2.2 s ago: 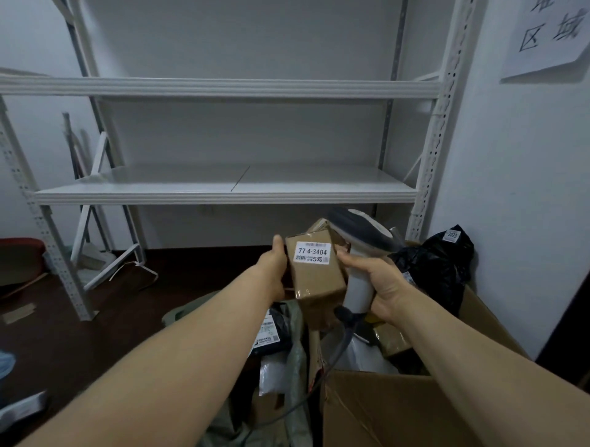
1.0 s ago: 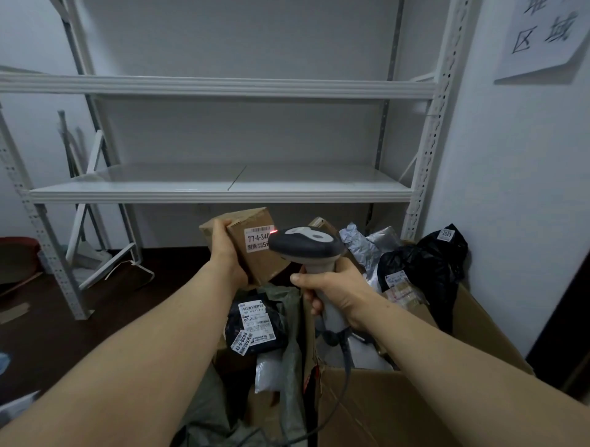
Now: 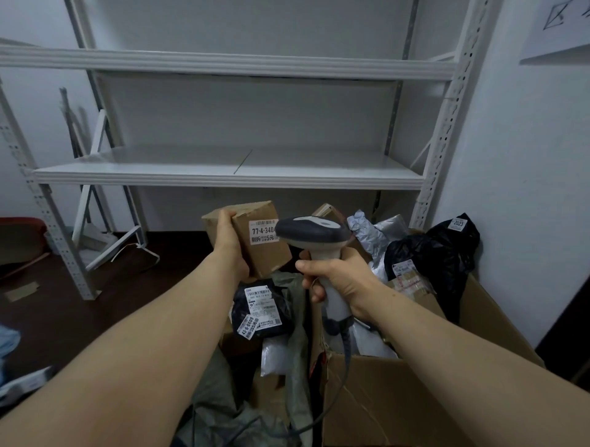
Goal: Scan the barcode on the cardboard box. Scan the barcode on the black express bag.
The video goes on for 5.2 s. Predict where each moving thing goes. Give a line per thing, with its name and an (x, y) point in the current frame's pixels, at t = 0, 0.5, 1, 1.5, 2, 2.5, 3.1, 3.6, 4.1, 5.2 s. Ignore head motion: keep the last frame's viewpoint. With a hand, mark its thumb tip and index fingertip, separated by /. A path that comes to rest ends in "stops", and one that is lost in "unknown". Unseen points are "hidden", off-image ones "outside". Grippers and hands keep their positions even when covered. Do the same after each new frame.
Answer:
gray handheld barcode scanner: (323, 252) (323, 283) (318, 295) (293, 313) (294, 261) (297, 289) (318, 182) (331, 218) (351, 282) (425, 313)
cardboard box with small number sticker: (251, 240) (243, 285) (256, 300) (261, 313) (250, 294) stops
green woven sack: (244, 378) (244, 378) (244, 378) (244, 378) (209, 306) (209, 336) (223, 276) (230, 303) (240, 338) (246, 298)
small black express bag: hidden hidden hidden (348, 305) (348, 305) (348, 305) hidden hidden hidden (368, 308)
left hand: (240, 209)/(264, 227) (257, 267)/(227, 269) (284, 301)/(262, 281) (269, 311)/(260, 295) (236, 291)/(227, 292) (184, 305)/(168, 302) (189, 162)/(179, 168) unknown
right hand: (297, 265)/(303, 266) (302, 286)/(306, 292) (299, 299)/(306, 302) (271, 313)/(285, 321) (273, 267)/(283, 273) (280, 298)/(287, 296) (298, 193)/(306, 190) (311, 225)/(318, 221) (328, 287)/(339, 285) (409, 310)/(412, 313)

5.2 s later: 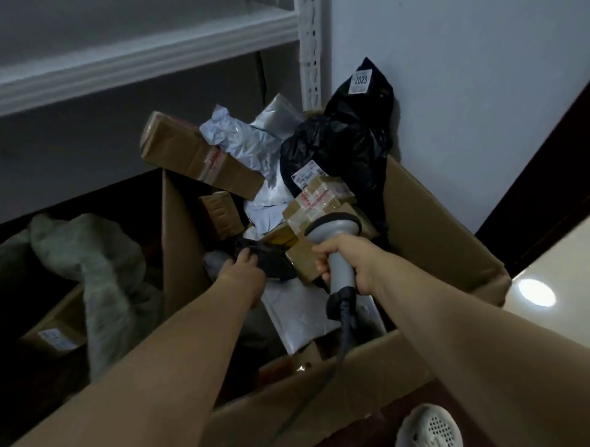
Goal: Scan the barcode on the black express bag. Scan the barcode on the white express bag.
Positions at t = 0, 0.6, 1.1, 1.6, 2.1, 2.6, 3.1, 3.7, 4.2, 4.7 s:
gray handheld barcode scanner: (337, 251) (322, 242) (47, 293) hidden hidden hidden (305, 288) (338, 248) (335, 244) (237, 232)
small black express bag: (265, 261) (249, 236) outside outside outside outside hidden hidden hidden hidden
small white padded express bag: (300, 312) (300, 312) (300, 312) (300, 312) (300, 312) (300, 312) (300, 312) (300, 312) (262, 245) (20, 221)
left hand: (247, 292)/(256, 276) (240, 236)/(219, 214) outside outside outside outside (112, 278)/(118, 279) (290, 297)/(270, 291) (238, 215)/(224, 212) outside
right hand: (314, 254)/(317, 261) (289, 253)/(298, 260) (24, 369)/(18, 385) unknown

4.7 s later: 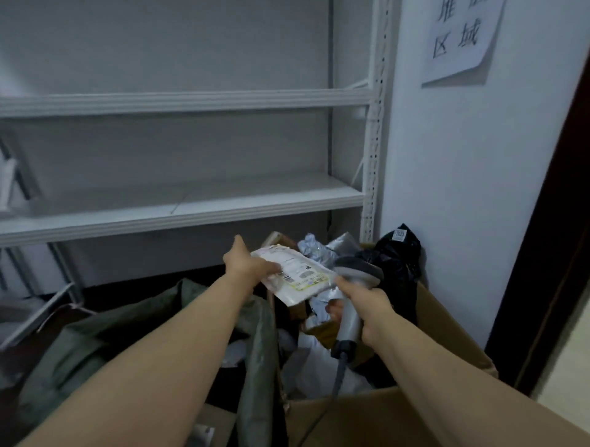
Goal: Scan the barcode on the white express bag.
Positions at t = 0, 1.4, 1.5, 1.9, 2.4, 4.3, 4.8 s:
gray handheld barcode scanner: (354, 290) (301, 280) (304, 279) (306, 275) (305, 275) (369, 333) (383, 320)
small white padded express bag: (295, 274) (222, 264) (224, 265) (224, 265) (224, 266) hidden (182, 434)
large white plastic express bag: (321, 371) (321, 371) (321, 371) (321, 371) (321, 371) (320, 383) (332, 337)
left hand: (283, 265)/(238, 240) (200, 284)/(207, 269) (200, 285)/(207, 270) (202, 285)/(208, 270) (201, 286)/(207, 273) (320, 336)/(310, 337) (335, 283)/(329, 298)
right hand: (333, 278)/(340, 292) (280, 297)/(288, 298) (284, 296)/(291, 298) (289, 293)/(297, 295) (288, 294)/(293, 295) (353, 334)/(357, 336) (366, 325)/(369, 327)

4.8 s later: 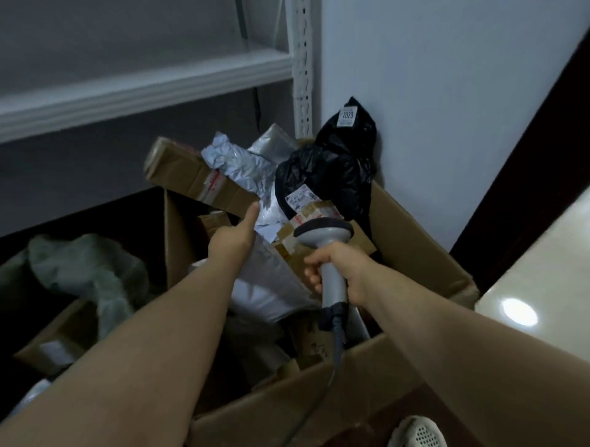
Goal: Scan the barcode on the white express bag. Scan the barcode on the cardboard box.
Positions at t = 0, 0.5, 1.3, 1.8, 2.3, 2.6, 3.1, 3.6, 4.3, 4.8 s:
gray handheld barcode scanner: (328, 254) (294, 240) (190, 257) (160, 268) outside outside outside (211, 308) (377, 248) (360, 231)
large white plastic express bag: (263, 281) (174, 247) (59, 272) (39, 261) outside outside outside (87, 379) stops
long taped cardboard box with shipping label: (318, 253) hidden hidden hidden hidden hidden hidden hidden (320, 271) (323, 267)
left hand: (255, 207)/(251, 230) (21, 250)/(32, 180) outside outside outside outside outside outside (298, 270)/(290, 266) (295, 260)/(292, 273)
right hand: (305, 265)/(308, 270) (221, 260)/(268, 240) (102, 306)/(151, 254) (82, 349)/(133, 271) outside outside outside (170, 335)/(181, 349) (355, 258)/(356, 259) (341, 232)/(337, 236)

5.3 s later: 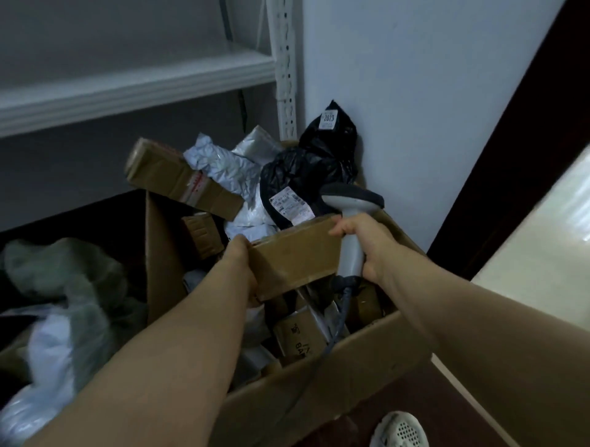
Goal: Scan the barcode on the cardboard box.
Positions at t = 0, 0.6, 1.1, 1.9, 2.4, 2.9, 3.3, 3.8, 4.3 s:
gray handheld barcode scanner: (352, 221) (284, 204) (255, 194) (143, 242) (28, 298) (20, 303) (18, 300) outside outside
long taped cardboard box with shipping label: (295, 256) (123, 219) (16, 246) outside outside outside outside outside outside
left hand: (257, 236)/(263, 248) outside/(83, 224) outside outside outside outside outside outside outside
right hand: (325, 235)/(326, 227) (235, 247)/(219, 210) (182, 244)/(162, 181) (37, 298)/(28, 265) outside outside outside outside outside

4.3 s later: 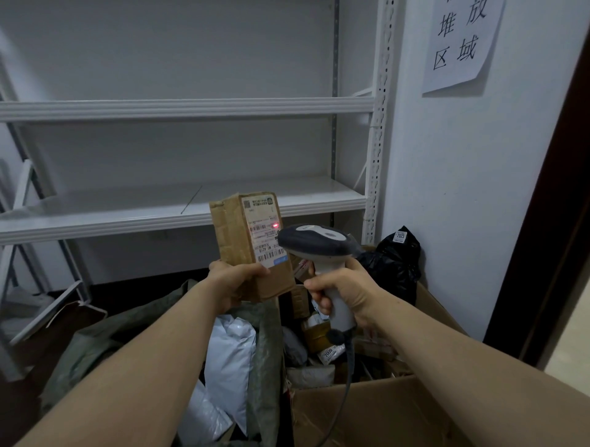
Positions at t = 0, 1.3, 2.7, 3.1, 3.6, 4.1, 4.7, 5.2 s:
gray handheld barcode scanner: (325, 263) (325, 273) (321, 277) (313, 293) (306, 294) (340, 301) (413, 322) (407, 329)
long taped cardboard box with shipping label: (253, 245) (245, 242) (251, 262) (236, 263) (225, 265) (200, 351) stops
left hand: (270, 272)/(241, 263) (263, 271)/(246, 265) (255, 256)/(226, 248) (240, 250)/(225, 248) (232, 251)/(218, 251) (235, 294)/(182, 294) (354, 321)/(354, 317) (379, 326)/(385, 341)
right hand: (304, 287)/(309, 273) (308, 298)/(316, 295) (296, 291)/(299, 292) (301, 317)/(306, 314) (295, 318)/(301, 310) (321, 313)/(325, 314) (397, 322)/(397, 322) (393, 327)/(393, 331)

